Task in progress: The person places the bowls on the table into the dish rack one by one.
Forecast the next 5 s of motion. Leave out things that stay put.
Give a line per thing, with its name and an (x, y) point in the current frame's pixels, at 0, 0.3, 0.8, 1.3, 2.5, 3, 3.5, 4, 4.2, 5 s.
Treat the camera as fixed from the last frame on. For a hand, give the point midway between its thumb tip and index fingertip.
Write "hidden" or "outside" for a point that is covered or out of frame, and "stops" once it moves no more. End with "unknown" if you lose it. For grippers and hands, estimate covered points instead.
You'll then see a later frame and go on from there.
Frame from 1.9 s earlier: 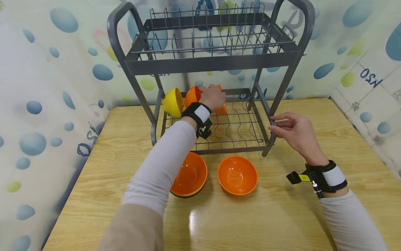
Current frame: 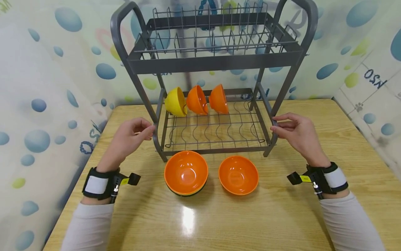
orange bowl: (239, 176) (239, 176) (239, 176) (239, 176) (239, 176) (242, 169) (243, 157) (232, 158) (230, 157) (225, 157)
left hand: (151, 129) (152, 129) (156, 133) (156, 134) (156, 134) (155, 132) (164, 130) (214, 144) (215, 149) (211, 144)
right hand: (269, 124) (269, 124) (269, 124) (273, 131) (243, 171) (247, 162) (247, 149) (236, 148) (234, 148) (237, 150)

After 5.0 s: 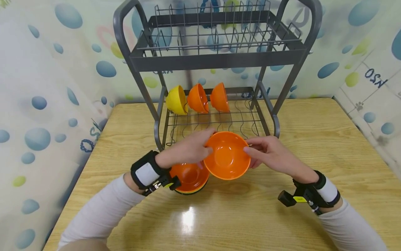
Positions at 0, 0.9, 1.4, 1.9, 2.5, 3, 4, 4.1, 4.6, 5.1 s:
orange bowl: (227, 155) (226, 114) (236, 91) (243, 81) (251, 84) (253, 87) (253, 87) (254, 87) (249, 86) (248, 86)
left hand: (213, 142) (213, 98) (226, 75) (235, 68) (239, 77) (240, 81) (242, 86) (242, 87) (240, 91) (240, 91)
right hand: (239, 149) (273, 126) stops

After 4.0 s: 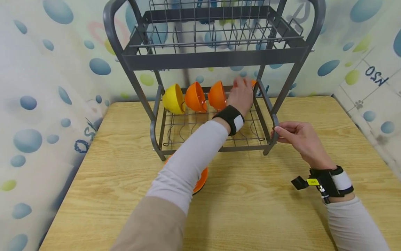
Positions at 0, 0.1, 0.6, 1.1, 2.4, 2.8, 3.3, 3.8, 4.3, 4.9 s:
orange bowl: (253, 85) (253, 85) (248, 84) (247, 84) (244, 94) (243, 103) (240, 96) stops
orange bowl: (201, 178) (201, 178) (201, 178) (201, 178) (201, 178) (201, 178) (201, 178) (201, 178) (201, 178) (185, 175)
left hand: (241, 84) (241, 85) (239, 90) (239, 89) (241, 92) (243, 97) (219, 100) (184, 142) (175, 156) (176, 162)

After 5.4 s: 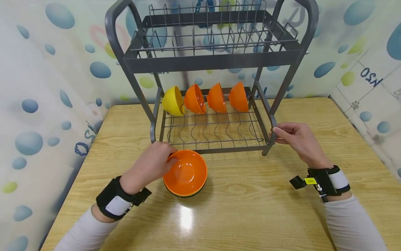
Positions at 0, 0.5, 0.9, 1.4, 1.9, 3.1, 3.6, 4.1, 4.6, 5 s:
orange bowl: (185, 172) (185, 172) (183, 172) (183, 164) (187, 153) (205, 153) (208, 153) (216, 141) (228, 125) (240, 112)
left hand: (174, 161) (174, 160) (176, 156) (175, 149) (178, 141) (201, 139) (200, 136) (148, 115) (148, 122) (152, 127)
right hand: (270, 130) (270, 130) (270, 129) (269, 129) (271, 129) (221, 168) (224, 166) (233, 154) (243, 131) (251, 117)

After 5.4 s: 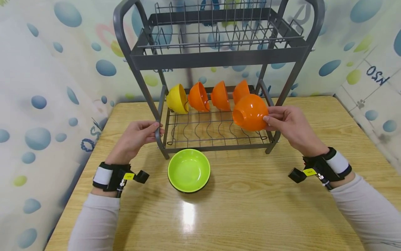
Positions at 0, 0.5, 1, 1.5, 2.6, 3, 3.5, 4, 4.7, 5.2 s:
orange bowl: (251, 112) (251, 117) stops
left hand: (158, 126) (157, 125) (157, 126) (158, 126) (157, 125) (157, 126) (157, 126) (157, 126) (156, 126) (152, 136)
right hand: (259, 114) (257, 117) (257, 118) (256, 119) (253, 122) (253, 122) (268, 116) (275, 120) (273, 123) (273, 124)

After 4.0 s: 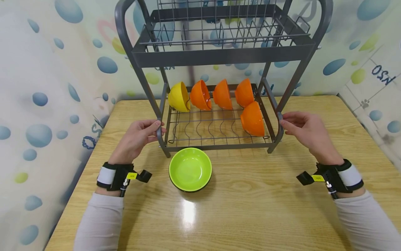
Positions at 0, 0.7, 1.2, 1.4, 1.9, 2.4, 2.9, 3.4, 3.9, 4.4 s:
lime green bowl: (190, 169) (190, 169) (190, 169) (190, 169) (191, 169) (190, 169) (190, 169) (190, 168) (187, 166) (187, 160)
left hand: (159, 124) (158, 125) (153, 135) (166, 147) (176, 162) (176, 159) (176, 156) (175, 157) (173, 154) (173, 147)

